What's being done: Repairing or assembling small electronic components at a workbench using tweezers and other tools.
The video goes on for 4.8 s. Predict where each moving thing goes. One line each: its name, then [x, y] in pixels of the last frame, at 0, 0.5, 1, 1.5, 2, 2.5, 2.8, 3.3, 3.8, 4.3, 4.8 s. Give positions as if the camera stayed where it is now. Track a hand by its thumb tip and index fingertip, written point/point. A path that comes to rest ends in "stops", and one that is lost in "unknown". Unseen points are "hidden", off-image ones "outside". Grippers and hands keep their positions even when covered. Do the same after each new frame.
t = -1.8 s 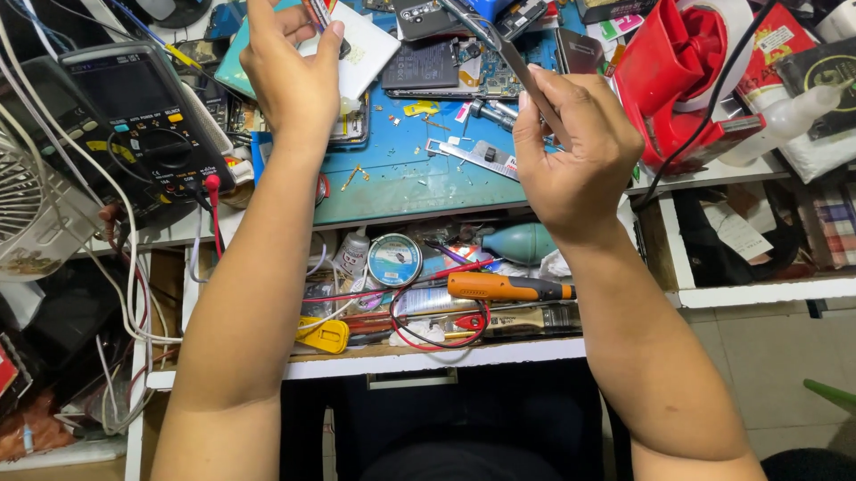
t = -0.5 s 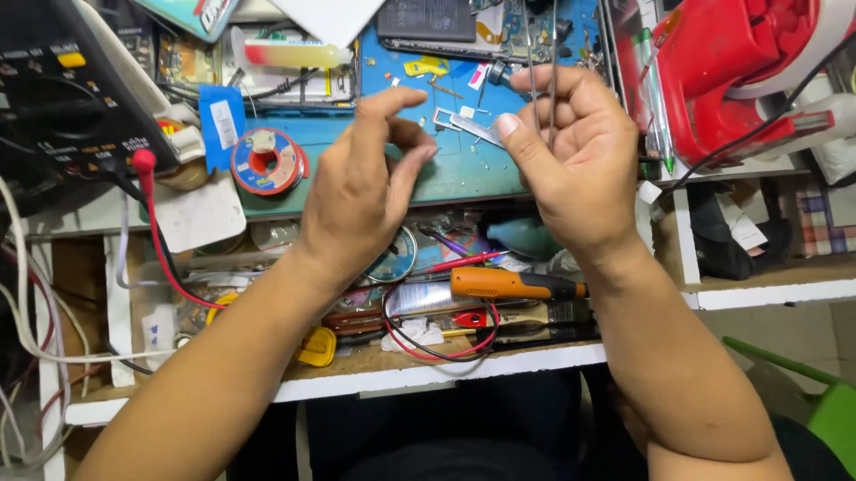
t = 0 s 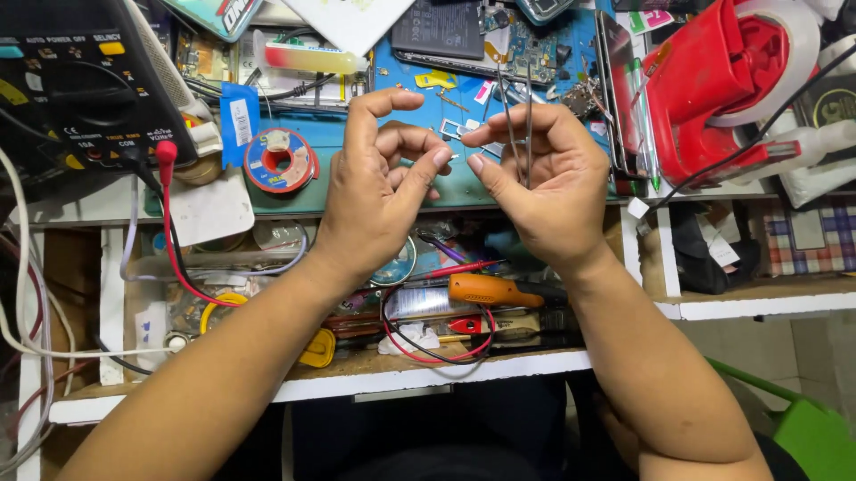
curved metal tweezers: [516, 123] [507, 138] [496, 146] [502, 150] [502, 151] [534, 113] [578, 118] [584, 113] [543, 112] [539, 115] [524, 125]
tiny electronic component: [453, 156] [434, 134] [427, 125] [425, 126] [412, 116] [421, 123] [424, 124] [424, 125] [424, 127] [441, 139] [453, 155]
left hand: [443, 152]/[416, 104] [426, 134]/[391, 95] [417, 128]/[379, 91] [414, 124]/[376, 89] [400, 115]/[361, 84] [409, 119]/[369, 86] [414, 121]/[373, 84] [414, 123]/[371, 82] [414, 124]/[373, 84] [428, 138]/[394, 93] [442, 150]/[414, 103]
right hand: [474, 159]/[507, 124] [473, 176]/[499, 157] [471, 167]/[492, 158] [462, 180]/[486, 145] [480, 161]/[497, 150] [501, 138]/[521, 116] [561, 120]/[564, 83] [538, 117]/[560, 101] [493, 143]/[533, 112] [491, 140]/[527, 110] [463, 162]/[511, 129]

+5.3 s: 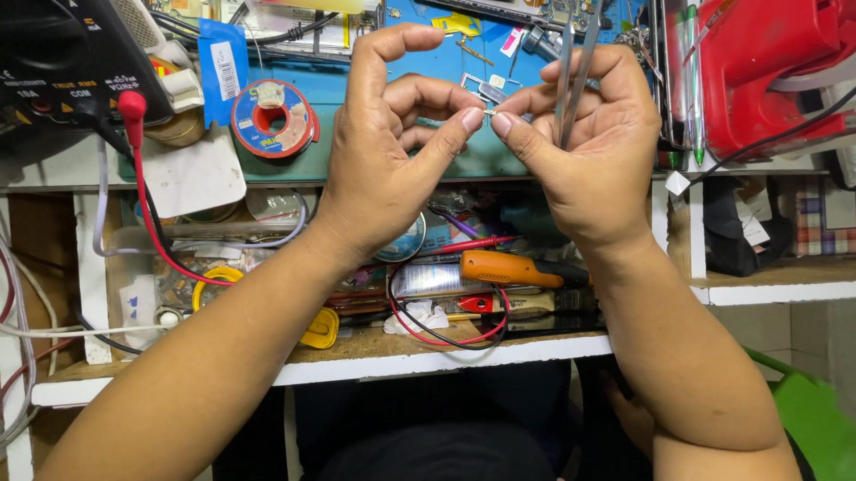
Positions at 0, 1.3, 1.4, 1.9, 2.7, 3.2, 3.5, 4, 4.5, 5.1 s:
curved metal tweezers: [572, 83] [513, 96] [516, 93] [494, 103] stops
tiny electronic component: [488, 112] [448, 72] [452, 71] [448, 67] [446, 64] [446, 61] [445, 59] [449, 60] stops
left hand: [476, 117]/[435, 45] [435, 77]/[372, 27] [439, 75]/[375, 28] [433, 73]/[372, 24] [431, 74]/[368, 28] [431, 68]/[363, 25] [430, 68]/[365, 31] [434, 67]/[365, 26] [430, 67]/[370, 21] [434, 65]/[367, 16]
right hand: [498, 115]/[558, 77] [497, 111]/[515, 84] [501, 112]/[518, 76] [481, 122]/[481, 69] [481, 121]/[479, 69] stops

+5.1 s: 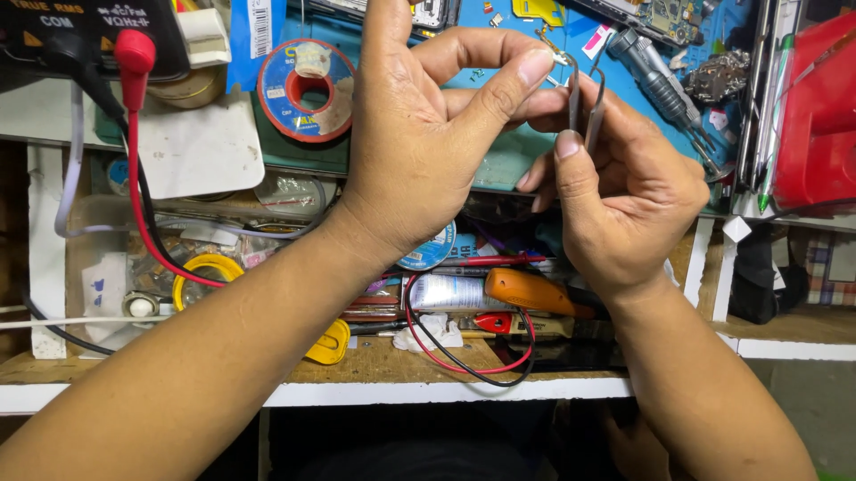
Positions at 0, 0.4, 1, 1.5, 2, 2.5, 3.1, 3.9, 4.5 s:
left hand: [539, 64]/outside [541, 66]/[457, 6] [543, 67]/outside [544, 65]/outside [542, 65]/outside [546, 64]/outside [544, 65]/outside stops

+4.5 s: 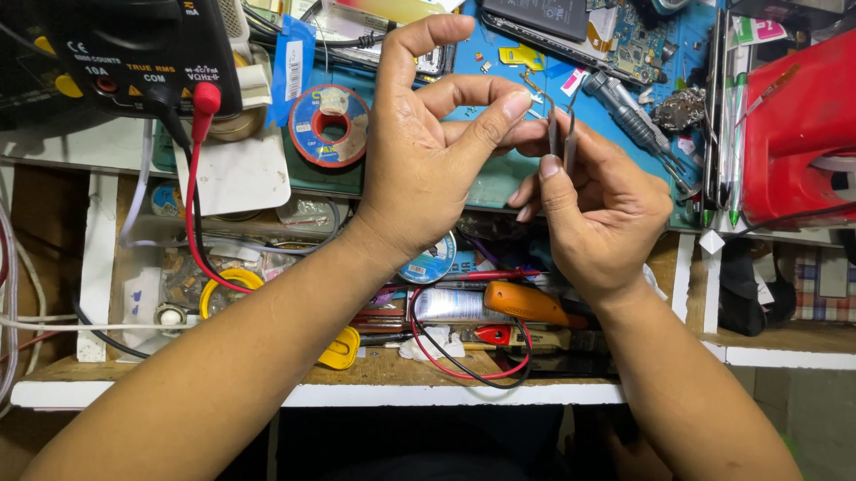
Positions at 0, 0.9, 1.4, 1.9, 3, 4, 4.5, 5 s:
curved metal tweezers: [562, 142] [555, 142] [554, 145] [562, 141] [579, 138] [595, 135] stops
tiny electronic component: [538, 99] [535, 100] [535, 100] [537, 102] [541, 109] [550, 117] stops
left hand: [522, 103]/[466, 33] [519, 104]/[467, 34] [516, 105]/[466, 38] [521, 104]/[470, 35] [523, 114]/[466, 36] [533, 121]/[475, 48] stops
right hand: [545, 157]/[556, 114] [544, 160]/[555, 117] [543, 158]/[553, 117] [545, 159]/[556, 115] [552, 157]/[566, 111] [558, 153]/[576, 107] stops

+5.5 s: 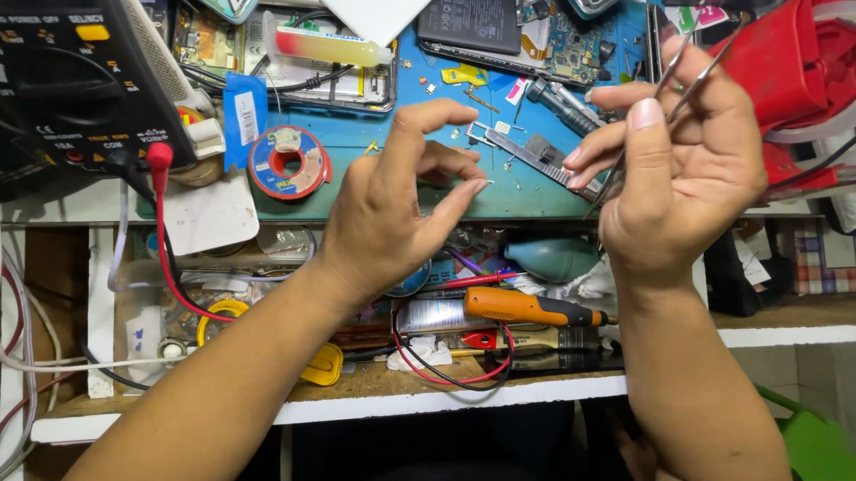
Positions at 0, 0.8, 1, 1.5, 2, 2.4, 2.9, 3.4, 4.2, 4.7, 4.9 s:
curved metal tweezers: [658, 118] [721, 78] [671, 82] [656, 72] [563, 131] [558, 134] [556, 144] [556, 144] hidden hidden hidden
tiny electronic component: [490, 182] [483, 176] [479, 172] [470, 167] [467, 143] [471, 143] [460, 145] [464, 144] [480, 154] [482, 187] [478, 190]
blue mini fan / UV curing lamp: hidden hidden hidden hidden hidden hidden hidden outside [614, 84] [584, 96] [556, 111]
left hand: [479, 186]/[464, 121] [468, 174]/[463, 124] [467, 174]/[458, 127] [454, 168]/[446, 123] [452, 143]/[415, 96] [457, 143]/[417, 96] [451, 142]/[408, 95] [455, 142]/[410, 95] [467, 153]/[430, 103] [477, 192]/[456, 142] [469, 193]/[449, 147]
right hand: [651, 101]/[670, 45] [667, 76]/[661, 33] [619, 95]/[660, 24] [649, 91]/[661, 62] [564, 145]/[574, 129] [565, 150]/[569, 138] unknown

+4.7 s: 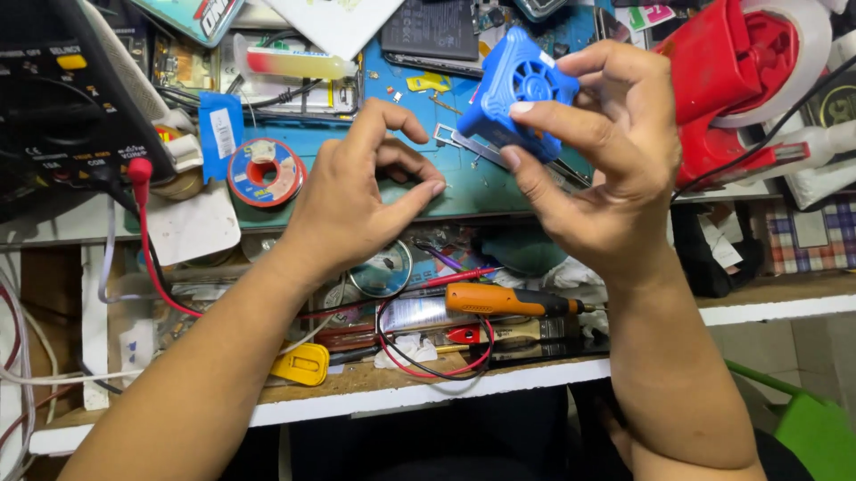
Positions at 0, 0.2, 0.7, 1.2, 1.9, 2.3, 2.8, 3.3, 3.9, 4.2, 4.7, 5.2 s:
tiny electronic component: [445, 184] [442, 188] hidden hidden hidden hidden hidden hidden hidden hidden hidden [417, 196]
blue mini fan / UV curing lamp: [522, 94] [499, 109] [442, 147] [434, 156] [442, 160] [440, 163] [435, 168] [429, 180] [434, 173] [434, 173] [436, 178] [462, 143]
left hand: [442, 189]/[417, 143] [435, 191]/[411, 148] [399, 200]/[388, 162] [391, 202]/[384, 166] [389, 200]/[381, 160] [392, 198]/[381, 161] [395, 201]/[384, 161] [387, 197]/[382, 166] [395, 195]/[383, 165] [395, 194]/[384, 166] [389, 195]/[385, 168] [406, 197]/[390, 171]
right hand: [511, 141]/[522, 110] [493, 153]/[499, 123] [449, 191]/[439, 160] [441, 200]/[432, 153] [440, 196]/[440, 140] [440, 199]/[438, 139] [437, 205]/[432, 142] [434, 218]/[431, 142] [438, 212]/[448, 125] [439, 213]/[452, 125] [440, 216]/[441, 130] [460, 183]/[498, 87]

